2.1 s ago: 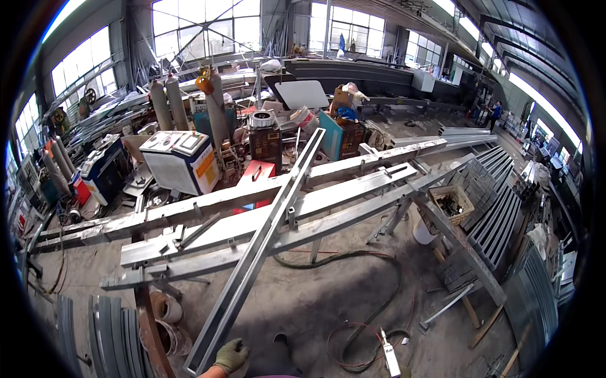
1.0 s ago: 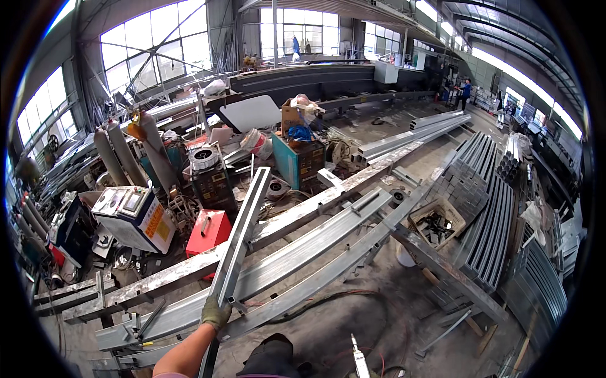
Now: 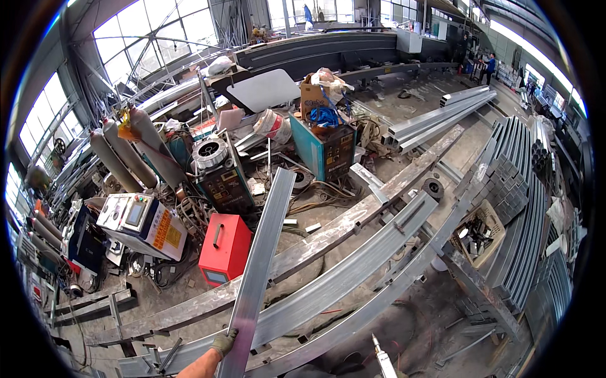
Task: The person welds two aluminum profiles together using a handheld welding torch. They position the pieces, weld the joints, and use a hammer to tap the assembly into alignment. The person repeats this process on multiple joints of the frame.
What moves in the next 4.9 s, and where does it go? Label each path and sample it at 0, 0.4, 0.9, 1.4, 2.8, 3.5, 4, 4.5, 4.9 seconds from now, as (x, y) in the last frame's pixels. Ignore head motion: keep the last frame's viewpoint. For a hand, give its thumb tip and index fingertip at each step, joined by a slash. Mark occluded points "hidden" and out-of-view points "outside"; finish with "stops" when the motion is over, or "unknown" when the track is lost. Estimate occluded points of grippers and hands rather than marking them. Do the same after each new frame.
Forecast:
long narrow metal frame: (254, 288) (260, 284) (313, 309) (339, 340) (348, 336) (376, 326) (369, 313) (371, 315) (413, 312)
silver handheld welding torch: (383, 360) (390, 357) (406, 354) (428, 357) outside (424, 375) (439, 370) (453, 360) (455, 354)
left hand: (238, 329)/(232, 339) (237, 334)/(231, 347) (269, 360)/(267, 360) (295, 359)/(288, 348) (290, 335)/(272, 332) (358, 347)/(365, 316) (355, 318)/(362, 299) (355, 311)/(359, 304) (413, 329)/(425, 315)
right hand: (376, 377)/(382, 374) (380, 369)/(387, 363) (396, 367)/(399, 364) (404, 372)/(407, 371) outside outside/(416, 376) (426, 375)/(431, 372) (442, 363)/(444, 363) (443, 354)/(445, 354)

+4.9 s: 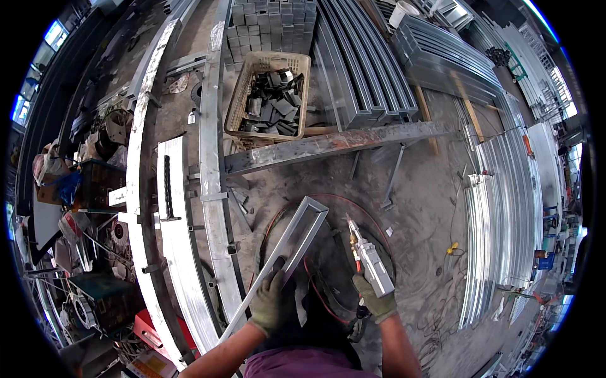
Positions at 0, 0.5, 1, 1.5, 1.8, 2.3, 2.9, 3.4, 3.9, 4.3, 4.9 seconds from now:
long narrow metal frame: (269, 279) (270, 268) (270, 265) (274, 272) stops
silver handheld welding torch: (371, 263) (372, 256) (359, 261) (347, 251) (346, 247) (344, 244) (346, 243) (347, 241) (348, 243) stops
left hand: (289, 292)/(282, 273) (299, 265)/(293, 251) (299, 265)/(291, 251) (305, 269)/(296, 254) (308, 270)/(299, 257) (308, 270)/(299, 254) stops
right hand: (355, 278)/(359, 274) (353, 272)/(357, 268) (342, 276)/(345, 274) (332, 271)/(337, 264) (330, 264)/(337, 260) (330, 264)/(336, 256) (332, 262)/(338, 256) (332, 262)/(338, 250) (334, 264)/(340, 253) stops

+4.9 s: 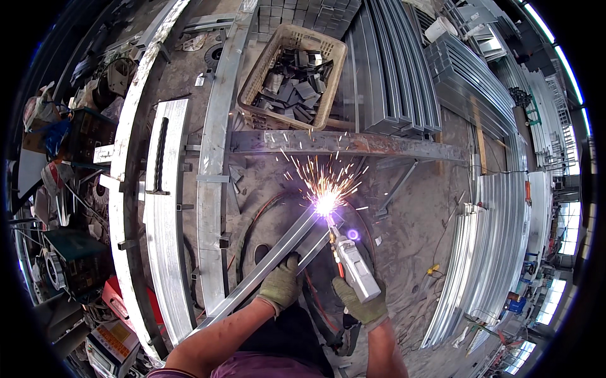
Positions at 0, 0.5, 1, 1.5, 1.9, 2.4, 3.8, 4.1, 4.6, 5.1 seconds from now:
long narrow metal frame: (262, 274) (262, 273) (255, 279) (224, 307) stops
silver handheld welding torch: (354, 265) (352, 267) (391, 275) (290, 322) (235, 370) outside (279, 371) (302, 316) (279, 297) (277, 269)
metal-handled hammer: hidden hidden hidden outside outside outside outside outside (398, 267) (413, 228)
left hand: (301, 273)/(294, 254) (300, 274)/(293, 254) (305, 271)/(298, 252) (334, 361)/(310, 332) outside/(232, 375) outside outside/(309, 363) (335, 351)/(333, 340) (324, 333)/(309, 306) (293, 293)/(277, 279)
right hand: (336, 284)/(344, 272) (334, 287)/(342, 275) (363, 293)/(366, 292) (287, 340)/(288, 334) outside/(251, 374) outside outside (355, 366)/(361, 341) (380, 248)/(381, 254) (399, 209)/(387, 226)

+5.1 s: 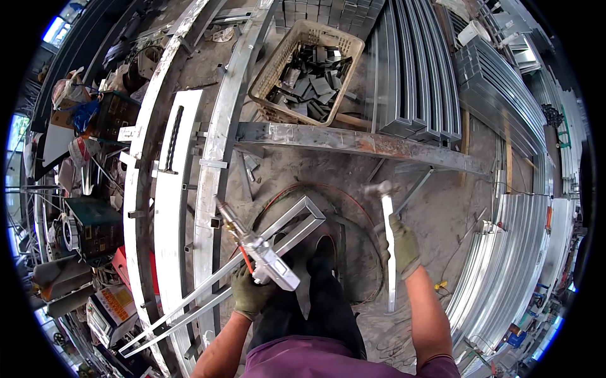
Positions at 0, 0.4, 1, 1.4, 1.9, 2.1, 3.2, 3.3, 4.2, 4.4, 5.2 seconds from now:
silver handheld welding torch: (263, 255) (250, 245) (245, 251) (219, 238) (259, 278) (277, 281) (285, 278) stops
metal-handled hammer: (390, 236) (366, 238) (369, 245) (362, 271) (353, 284) (348, 284) (350, 289) stops
left hand: (274, 281)/(262, 265) (266, 275)/(256, 263) (266, 282)/(253, 266) (242, 285)/(233, 268) (241, 319)/(248, 283) (261, 321)/(268, 286) (273, 312)/(276, 290) (273, 312)/(277, 290) (277, 317)/(278, 293) (281, 317)/(279, 291) (283, 315)/(281, 291)
right hand: (392, 215)/(378, 231) (357, 233)/(360, 254) (364, 233)/(360, 250) (362, 256)/(354, 270) (354, 268)/(346, 282) (348, 272)/(341, 285) (345, 277)/(340, 291) unknown

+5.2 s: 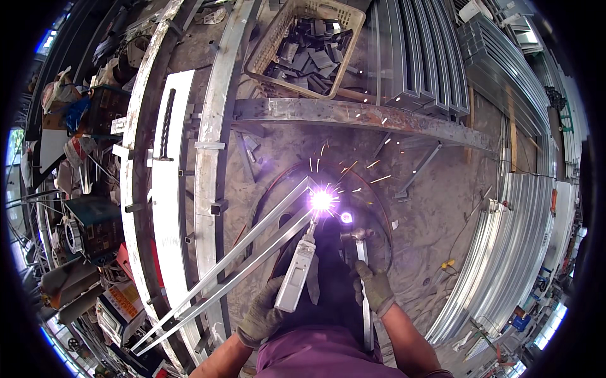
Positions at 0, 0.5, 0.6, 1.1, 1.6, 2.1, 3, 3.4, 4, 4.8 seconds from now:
silver handheld welding torch: (298, 269) (298, 268) (298, 269) (298, 269) (297, 269) (295, 269) (238, 243) (230, 244) (232, 250) (239, 256)
metal-handled hammer: (365, 276) (364, 276) (364, 276) (365, 276) (364, 277) (364, 277) (370, 226) (371, 230) (406, 218) (403, 228)
left hand: (295, 308)/(290, 279) (295, 309)/(289, 277) (296, 308)/(290, 277) (296, 308)/(291, 277) (298, 308)/(290, 277) (291, 310)/(288, 279) (255, 267)/(251, 270) (256, 269)/(250, 273) (258, 271)/(251, 274) (262, 278)/(254, 271)
right hand: (358, 262)/(353, 275) (358, 262)/(352, 276) (358, 262)/(352, 276) (357, 263)/(353, 276) (358, 263)/(352, 276) (357, 263)/(352, 277) (355, 215)/(359, 233) (354, 218)/(352, 228) (397, 190)/(392, 211) (394, 202)/(394, 224)

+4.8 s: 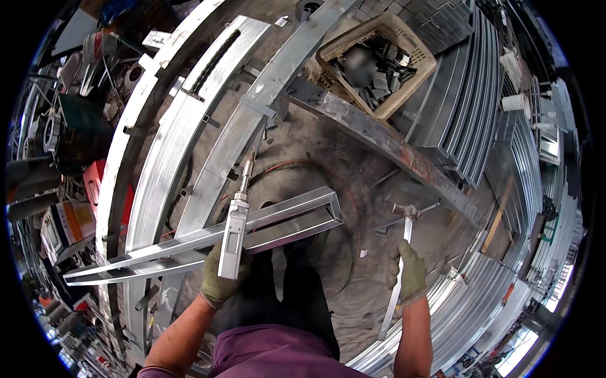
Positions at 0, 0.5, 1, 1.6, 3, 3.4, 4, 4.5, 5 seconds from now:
silver handheld welding torch: (234, 232) (240, 237) (239, 241) (242, 255) (278, 278) stops
metal-handled hammer: (401, 263) (376, 263) (395, 257) (367, 284) (350, 293) stops
left hand: (250, 262)/(244, 252) (249, 262)/(245, 259) (247, 270)/(243, 257) (229, 289)/(231, 257) (266, 311)/(269, 280) stops
right hand: (403, 238)/(394, 257) (370, 243)/(366, 261) (384, 235)/(381, 250) (367, 263)/(357, 278) (348, 277)/(337, 291) stops

